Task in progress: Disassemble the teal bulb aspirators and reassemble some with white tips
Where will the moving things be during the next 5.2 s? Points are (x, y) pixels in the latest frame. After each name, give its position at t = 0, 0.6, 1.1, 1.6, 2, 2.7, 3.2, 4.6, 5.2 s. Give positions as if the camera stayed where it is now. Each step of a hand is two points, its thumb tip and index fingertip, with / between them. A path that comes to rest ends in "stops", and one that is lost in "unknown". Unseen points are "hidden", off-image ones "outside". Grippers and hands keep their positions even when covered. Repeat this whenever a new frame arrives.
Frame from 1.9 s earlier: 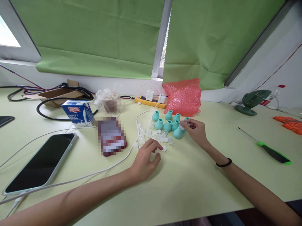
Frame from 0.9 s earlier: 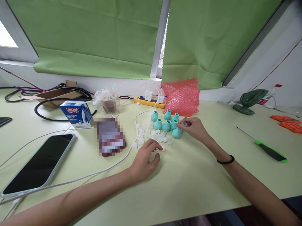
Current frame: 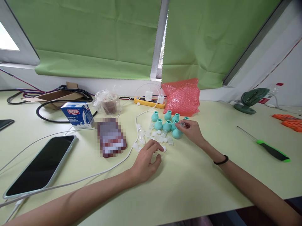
teal rubber bulb: (177, 133) (177, 134) (160, 150) (158, 158) stops
clear plastic aspirator tube: (182, 125) (182, 125) (175, 144) (172, 154) (172, 156) (168, 155) stops
left hand: (157, 156)/(165, 152) (158, 156)/(165, 153) (166, 157)/(161, 138) (169, 161)/(166, 153) (168, 163)/(166, 155) (167, 162)/(164, 155) stops
right hand: (176, 125)/(178, 127) (177, 124)/(183, 130) (174, 141)/(172, 139) (169, 154)/(173, 159) (168, 153)/(179, 160) (165, 150)/(176, 161) (165, 148)/(175, 163) (167, 149)/(178, 158) (167, 148)/(176, 158)

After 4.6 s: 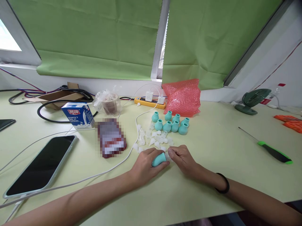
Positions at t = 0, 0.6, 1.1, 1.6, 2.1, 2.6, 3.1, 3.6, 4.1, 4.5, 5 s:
teal rubber bulb: (159, 159) (159, 160) (159, 160) (159, 161) (159, 163) (159, 163) (155, 156) (155, 156) (155, 157) (156, 158) (183, 149)
clear plastic aspirator tube: (168, 156) (168, 157) (168, 156) (169, 158) (171, 159) (170, 159) (165, 151) (164, 150) (163, 151) (164, 152) (186, 135)
white aspirator tip: hidden hidden hidden hidden hidden (167, 140) (172, 141) (170, 145) (168, 147) (169, 148) (186, 130)
left hand: (168, 163)/(165, 155) (167, 162)/(164, 156) (167, 162)/(165, 156) (168, 163)/(166, 156) (169, 165)/(168, 154) (168, 166)/(167, 156) (164, 156)/(162, 151) (164, 155)/(162, 150) (164, 156)/(163, 152) (164, 157)/(163, 152) (161, 155)/(164, 146)
right hand: (167, 150)/(178, 159) (167, 149)/(176, 159) (167, 149)/(174, 161) (168, 149)/(174, 162) (174, 139)/(173, 150) (167, 143)/(167, 139) (171, 146)/(171, 140) (172, 147)/(174, 143) (170, 148)/(174, 147) (169, 149)/(175, 148) (185, 125)/(186, 126)

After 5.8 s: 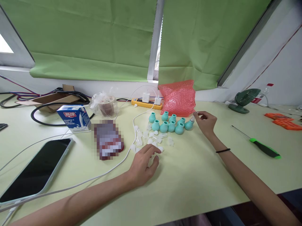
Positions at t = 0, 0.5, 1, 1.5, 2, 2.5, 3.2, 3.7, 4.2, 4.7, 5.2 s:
left hand: (155, 157)/(161, 155) (148, 147)/(153, 142) (146, 145)/(151, 141) (147, 157)/(157, 153) (150, 157)/(160, 151) (151, 156)/(157, 145) (149, 158)/(157, 145) (150, 158)/(157, 149) (152, 158)/(157, 146) stops
right hand: (196, 113)/(196, 114) (195, 114)/(197, 110) (157, 155)/(152, 149) (161, 147)/(159, 143) (159, 146)/(158, 144) (161, 146)/(158, 144) (160, 145)/(158, 144) (159, 154)/(156, 151) stops

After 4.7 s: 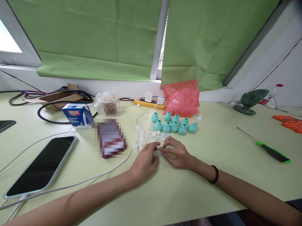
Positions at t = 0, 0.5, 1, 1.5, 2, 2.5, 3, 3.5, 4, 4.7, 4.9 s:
teal rubber bulb: (167, 127) (167, 127) (167, 127) (167, 127) (167, 127) (167, 127) (167, 127) (167, 127) (167, 127) (169, 129) (171, 133)
clear plastic aspirator tube: (158, 153) (157, 153) (157, 153) (157, 153) (159, 154) (159, 154) (159, 154) (159, 154) (160, 155) (160, 156) (157, 144)
left hand: (155, 158)/(160, 146) (155, 158)/(160, 145) (155, 157)/(160, 145) (155, 157)/(161, 145) (156, 157)/(162, 151) (156, 158)/(162, 153) (155, 158)/(161, 153) (154, 158)/(161, 152) (155, 158)/(162, 152) (157, 159)/(162, 154) (156, 150)/(157, 140)
right hand: (164, 154)/(158, 152) (164, 154)/(159, 153) (163, 153)/(159, 151) (163, 154)/(159, 152) (165, 153)/(162, 153) (166, 154)/(162, 154) (166, 154)/(161, 153) (165, 154)/(161, 154) (168, 147)/(163, 143) (172, 133)/(167, 130) (175, 139)/(170, 137)

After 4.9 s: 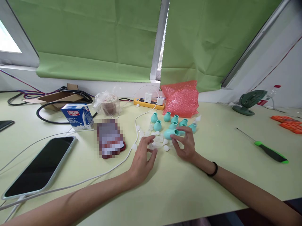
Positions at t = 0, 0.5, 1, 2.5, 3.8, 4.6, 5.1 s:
teal rubber bulb: (170, 134) (158, 152) (159, 154) (156, 157) (152, 152) (150, 151) (152, 154)
clear plastic aspirator tube: (157, 144) (161, 147) (165, 148) (165, 153) (162, 146) (157, 145) (160, 148)
left hand: (155, 150)/(156, 140) (159, 152)/(163, 143) (159, 159)/(164, 142) (161, 158)/(162, 154) (161, 151)/(160, 146) (159, 150)/(157, 147) (161, 152)/(160, 149)
right hand: (174, 139)/(170, 137) (163, 157)/(166, 142) (165, 151)/(168, 147) (163, 155)/(169, 161) (171, 143)/(167, 143) (171, 145)/(166, 144) (171, 144)/(171, 142)

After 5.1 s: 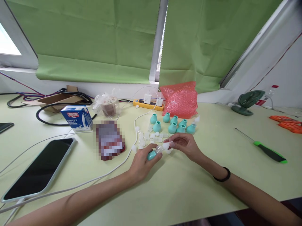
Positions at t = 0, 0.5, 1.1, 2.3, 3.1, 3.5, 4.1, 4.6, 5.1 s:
teal rubber bulb: (151, 155) (152, 157) (151, 157) (166, 114) (165, 122) stops
clear plastic aspirator tube: (159, 149) (160, 152) (159, 152) (171, 105) (167, 116) stops
white aspirator tip: (166, 146) (166, 148) (164, 149) (173, 101) (168, 113) stops
left hand: (161, 153)/(160, 150) (163, 154)/(161, 152) (161, 154)/(159, 158) (156, 152)/(160, 151) (160, 165)/(163, 166) (161, 167)/(162, 165) (161, 166)/(164, 155) (164, 165)/(159, 157) (158, 159)/(157, 153)
right hand: (170, 144)/(170, 143) (168, 152)/(169, 145) (165, 150)/(169, 148) (174, 99)/(177, 99) (162, 144)/(157, 137) (164, 144)/(163, 143) (164, 142)/(162, 142) (163, 149)/(160, 148) (163, 151)/(159, 150)

